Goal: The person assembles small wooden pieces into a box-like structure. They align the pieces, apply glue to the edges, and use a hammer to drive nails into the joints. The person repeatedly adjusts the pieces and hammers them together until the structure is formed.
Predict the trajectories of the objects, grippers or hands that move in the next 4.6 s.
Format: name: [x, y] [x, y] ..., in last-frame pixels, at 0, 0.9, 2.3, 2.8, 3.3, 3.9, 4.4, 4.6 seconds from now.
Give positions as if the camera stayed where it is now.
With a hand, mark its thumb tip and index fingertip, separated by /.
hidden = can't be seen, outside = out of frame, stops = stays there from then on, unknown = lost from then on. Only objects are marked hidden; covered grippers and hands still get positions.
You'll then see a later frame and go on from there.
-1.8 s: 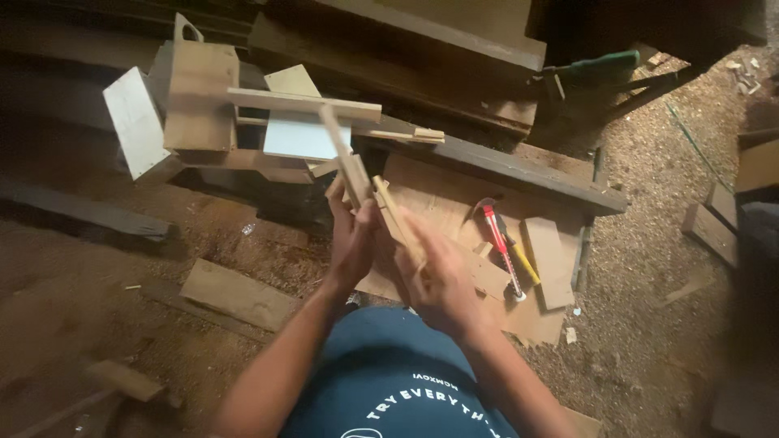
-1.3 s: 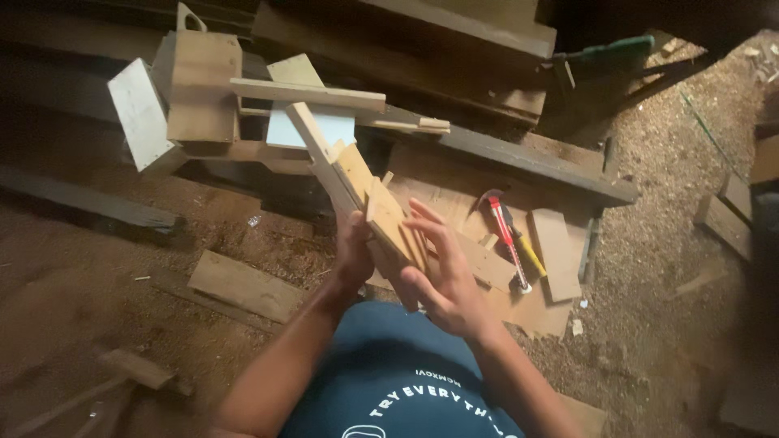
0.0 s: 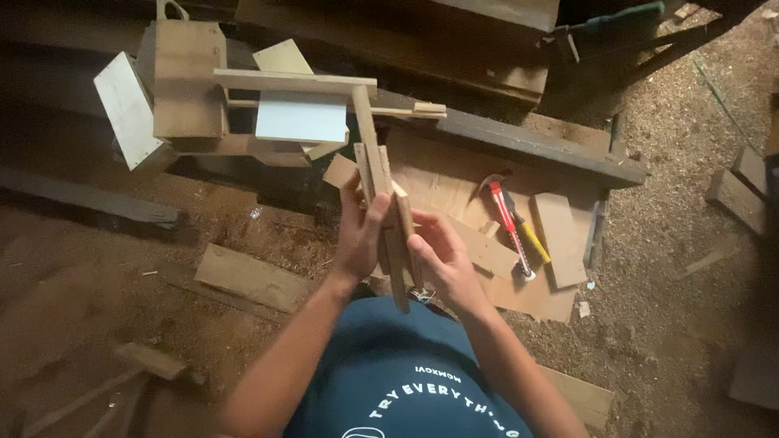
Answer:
wooden strip with two plywood panels: [380, 207] [437, 210] [431, 217] [439, 215] [422, 212] [408, 224] [418, 224] [420, 228]
small tapered plywood piece: [403, 219] [430, 230] [410, 237] [419, 231] [406, 227] [395, 233] [401, 230] [402, 239]
red claw hammer: [508, 221] [508, 221] [496, 200] [481, 176] [440, 156] [366, 163] [379, 160] [391, 167]
left hand: [380, 197]/[363, 167] [412, 220]/[420, 232] [413, 228]/[410, 234] [420, 229]/[411, 232] [410, 222]/[393, 231] [408, 228]/[393, 210] [410, 233]/[389, 219] [408, 221]/[388, 214]
right hand: [414, 237]/[404, 215] [412, 255]/[437, 221] [498, 222]/[522, 199] [524, 208]/[497, 195] [443, 147]/[445, 161] [373, 160]/[391, 176] [378, 164]/[392, 180] [393, 164]/[405, 179]

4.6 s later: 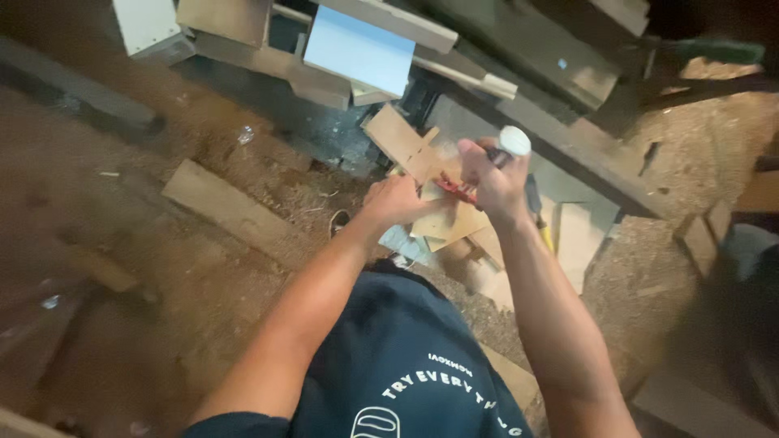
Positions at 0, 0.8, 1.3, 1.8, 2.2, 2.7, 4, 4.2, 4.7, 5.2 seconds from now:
wooden strip with two plywood panels: [458, 214] [455, 214] [453, 198] [456, 208] [440, 230] [469, 200] [445, 219] stops
small tapered plywood piece: [435, 219] [433, 212] [439, 199] [442, 201] [443, 201] [446, 201] [442, 199] [445, 204] [364, 159] hidden
red claw hammer: [484, 168] [542, 220] [527, 222] [540, 221] [468, 202] [610, 209] [597, 325] [581, 314] [564, 297] [553, 280]
left hand: [452, 206]/[424, 182] [443, 216]/[422, 193] [450, 206]/[407, 205] [453, 208]/[417, 198] [449, 203]/[416, 196] [455, 205]/[414, 185] [461, 201]/[442, 140] [452, 226]/[437, 173] [384, 178]/[342, 136] [378, 223]/[364, 197]
right hand: [465, 144]/[473, 166] [557, 208]/[556, 231] [524, 213]/[525, 240] [581, 206]/[568, 233] [463, 184]/[465, 196] [646, 175]/[649, 216] [591, 303]/[583, 323] [580, 290]/[566, 306] [568, 267]/[557, 280] [556, 247]/[545, 263]

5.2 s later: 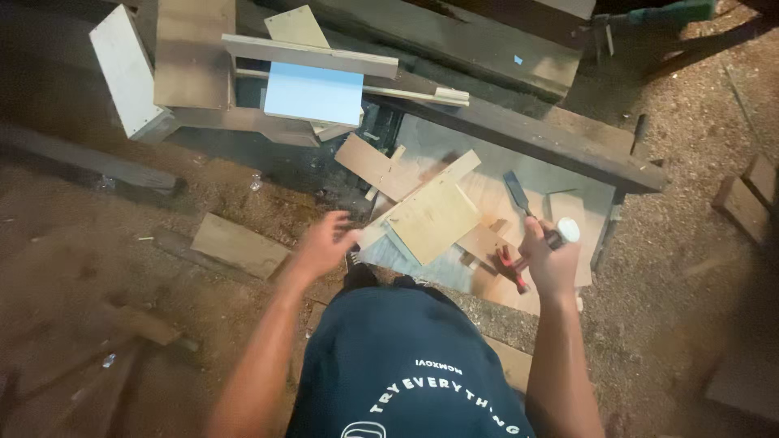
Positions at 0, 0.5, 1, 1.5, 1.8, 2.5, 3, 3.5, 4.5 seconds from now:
wooden strip with two plywood panels: [430, 217] [433, 209] [423, 201] [408, 207] [419, 203] [422, 213] [404, 205] [404, 213] [404, 194]
red claw hammer: [533, 253] [521, 200] [544, 209] [521, 224] [510, 218] stops
left hand: [357, 235]/[345, 215] [402, 219]/[393, 215] [383, 211]/[386, 242] [385, 234]/[381, 270] [383, 220]/[388, 252] [403, 262]/[419, 175] [390, 252]/[395, 197] [381, 263]/[385, 205] [398, 243]/[379, 208]
right hand: [530, 221]/[525, 240] [520, 188]/[523, 190] [557, 216]/[554, 217] [559, 258]/[555, 249] [535, 263]/[545, 251] [452, 217]/[419, 201] [416, 212]/[415, 190] [402, 233]/[420, 197] [402, 228]/[422, 188]

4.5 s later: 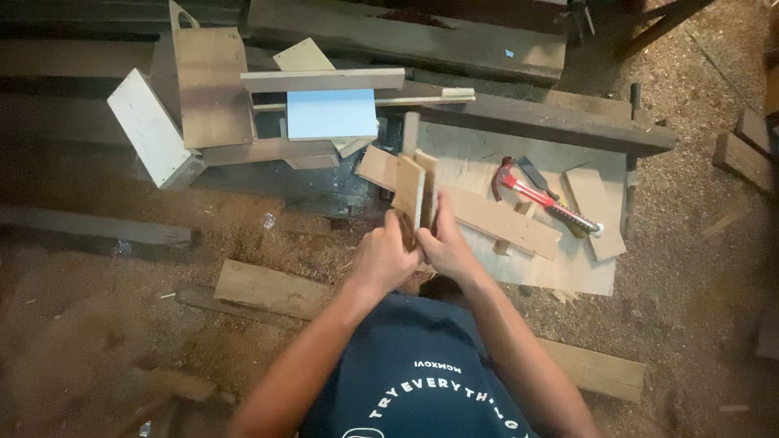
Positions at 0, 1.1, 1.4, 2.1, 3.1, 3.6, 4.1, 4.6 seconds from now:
wooden strip with two plywood panels: [415, 195] [425, 167] [416, 175] [417, 185] [413, 175] [411, 186] stops
left hand: [422, 240]/[397, 211] [426, 162]/[418, 176] [411, 161]/[407, 178] [406, 171]/[399, 186] [406, 162]/[402, 170] [403, 168]/[397, 176] [398, 170]/[396, 176] [399, 173]/[396, 180]
right hand: [421, 226]/[433, 184] [429, 187]/[435, 161] [429, 193]/[427, 166] [440, 197]/[435, 172] [418, 182]/[429, 184] [433, 182]/[437, 186] [436, 182]/[441, 186] [439, 183]/[443, 186]

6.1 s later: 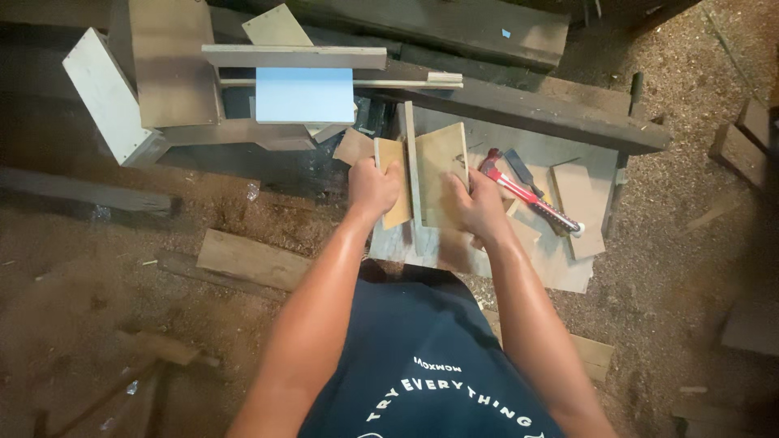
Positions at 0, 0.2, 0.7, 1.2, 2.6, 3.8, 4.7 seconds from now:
right hand: [450, 178]/[448, 175] [451, 177]/[449, 178] [455, 176]/[452, 182] [459, 177]/[455, 180] [463, 176]/[459, 181] [465, 175]/[464, 182] [472, 172]/[480, 191]

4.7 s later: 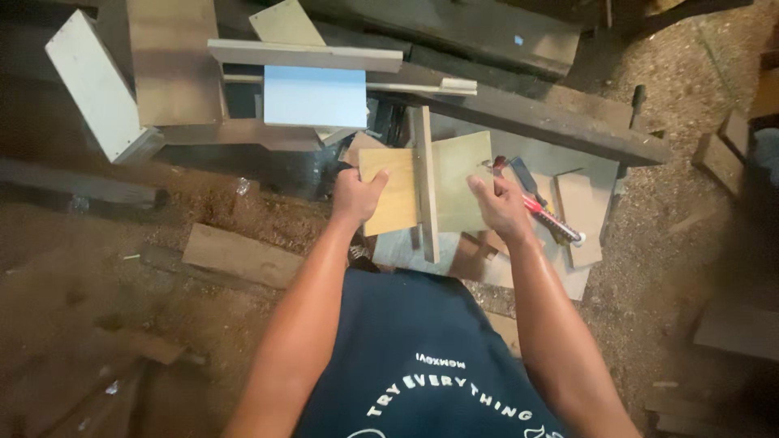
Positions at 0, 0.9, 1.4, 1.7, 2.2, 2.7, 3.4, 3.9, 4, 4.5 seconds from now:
wooden strip with two plywood panels: [427, 185] [431, 188] [429, 183] [438, 190] [441, 186] [430, 169] [446, 204] [465, 232] [473, 232] [492, 277]
left hand: [388, 171]/[385, 170] [386, 173]/[386, 174] [385, 170]/[386, 169] [391, 172]/[392, 164] [409, 171]/[404, 158] [424, 178]/[411, 149] [416, 189]/[408, 175] [421, 185]/[410, 168] [425, 185]/[416, 173] [428, 262]/[422, 238]
right hand: [474, 178]/[481, 197] [477, 180]/[482, 198] [494, 166]/[458, 171] [504, 177]/[452, 169] [467, 178]/[442, 163] [429, 170]/[459, 140] [488, 190]/[476, 200] [481, 243]/[532, 221] [508, 246]/[542, 213] [514, 285]/[559, 259]

